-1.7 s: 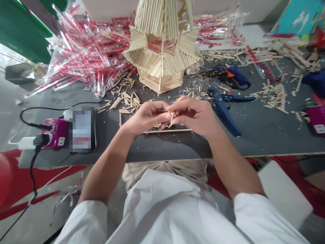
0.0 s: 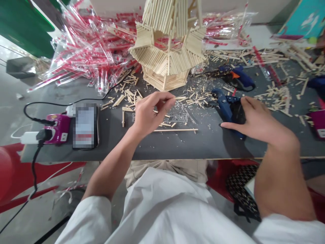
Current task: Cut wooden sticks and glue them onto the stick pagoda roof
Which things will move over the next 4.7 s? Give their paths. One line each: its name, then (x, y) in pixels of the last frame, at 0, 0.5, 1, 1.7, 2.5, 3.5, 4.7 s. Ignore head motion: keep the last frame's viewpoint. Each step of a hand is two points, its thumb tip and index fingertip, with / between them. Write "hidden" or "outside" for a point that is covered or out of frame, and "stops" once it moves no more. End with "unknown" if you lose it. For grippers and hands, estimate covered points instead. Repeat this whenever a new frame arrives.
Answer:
short wooden stick: (178, 98) (177, 95) (174, 95) (175, 99) (178, 100) (176, 100) (171, 96)
blue cutting pliers: (226, 108) (217, 112) (185, 115) (184, 115) (185, 115) (184, 114) (180, 107)
right hand: (222, 121)/(241, 97) (219, 121)/(215, 121) (191, 122)/(182, 127) (189, 126)/(180, 123) (191, 130)/(182, 122) (189, 130)/(180, 122) (181, 121)/(180, 130)

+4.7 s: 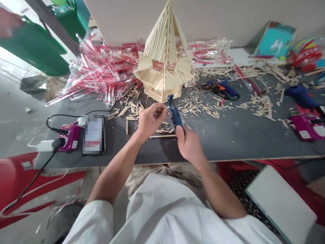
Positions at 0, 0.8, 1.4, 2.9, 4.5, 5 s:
short wooden stick: (168, 107) (168, 85) (168, 61) (168, 63) (152, 60) (159, 61)
blue cutting pliers: (175, 115) (213, 126) (211, 117) stops
blue hot glue gun: (224, 89) (224, 89) (224, 89) (224, 89) (250, 44) (221, 24)
left hand: (165, 111)/(166, 111) (170, 98)/(171, 100) (166, 70)/(168, 59) (167, 69)/(168, 62) (148, 63)/(148, 57) (155, 67)/(155, 63)
right hand: (177, 127)/(178, 136) (204, 118)/(211, 113) (170, 57)/(174, 71) (168, 61)/(172, 76) (238, 56)/(256, 47) (211, 45)/(225, 3)

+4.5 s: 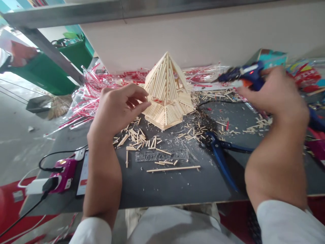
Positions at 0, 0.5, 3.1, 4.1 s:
short wooden stick: (152, 102) (160, 101) (161, 106) (169, 118)
blue hot glue gun: (248, 75) (218, 68) (250, 53) (220, 118)
left hand: (148, 106)/(148, 100) (156, 107)/(156, 103) (160, 111)/(158, 106) (171, 122)/(168, 117)
right hand: (239, 89)/(256, 80) (213, 90)/(223, 57) (235, 71)/(268, 40) (179, 120)/(169, 124)

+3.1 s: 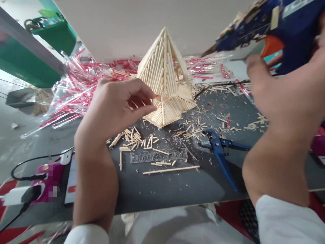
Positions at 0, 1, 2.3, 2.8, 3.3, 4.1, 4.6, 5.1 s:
short wooden stick: (157, 102) (166, 118) hidden hidden (160, 95) (159, 97) stops
blue hot glue gun: (277, 28) (233, 115) stops
left hand: (155, 108)/(152, 102) (170, 123)/(165, 116) (168, 127)/(163, 124) (163, 120)/(156, 115) (159, 94)/(148, 98) (156, 95)/(149, 99) (157, 97)/(151, 101) (156, 98)/(152, 101)
right hand: (254, 55)/(303, 8) (180, 121)/(167, 126) (165, 125)/(161, 121) (160, 116)/(155, 113) (175, 98)/(166, 96) (170, 99)/(165, 96) stops

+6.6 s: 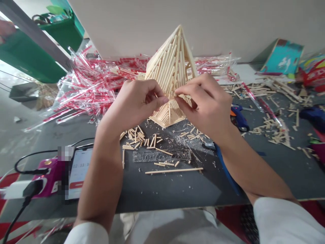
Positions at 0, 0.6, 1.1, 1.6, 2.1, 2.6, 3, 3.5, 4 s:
left hand: (165, 101)/(162, 103) (168, 101)/(162, 103) (167, 102)/(162, 104) (162, 100)/(157, 103) (160, 98)/(154, 101) (158, 98)/(152, 101) (151, 95)/(145, 98) (175, 107)/(171, 110) (179, 116)/(184, 116)
right hand: (179, 97)/(176, 94) (181, 95)/(181, 95) (183, 95)/(185, 97) (202, 87)/(205, 93) (187, 93)/(182, 71) (186, 97)/(181, 100) (193, 93)/(194, 94) (242, 70)/(231, 71) (226, 84)/(237, 98)

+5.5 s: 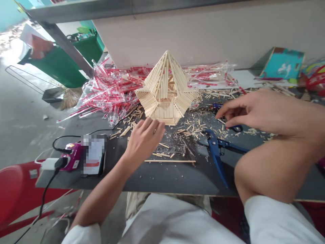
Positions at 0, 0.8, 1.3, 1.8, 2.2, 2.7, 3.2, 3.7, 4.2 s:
long wooden stick: (170, 161) (172, 138) (169, 101) (169, 96) stops
left hand: (160, 132)/(162, 130) (165, 144)/(167, 147) (172, 107)/(171, 109) (170, 102)/(170, 104) (170, 102)/(175, 105) (170, 102)/(175, 104) (168, 101)/(174, 103) (168, 101)/(173, 100) (167, 100)/(172, 100)
right hand: (231, 119)/(222, 118) (224, 105)/(222, 103) (185, 80)/(184, 73) (169, 68)/(167, 53) (170, 73)/(169, 55) (168, 70)/(169, 54) stops

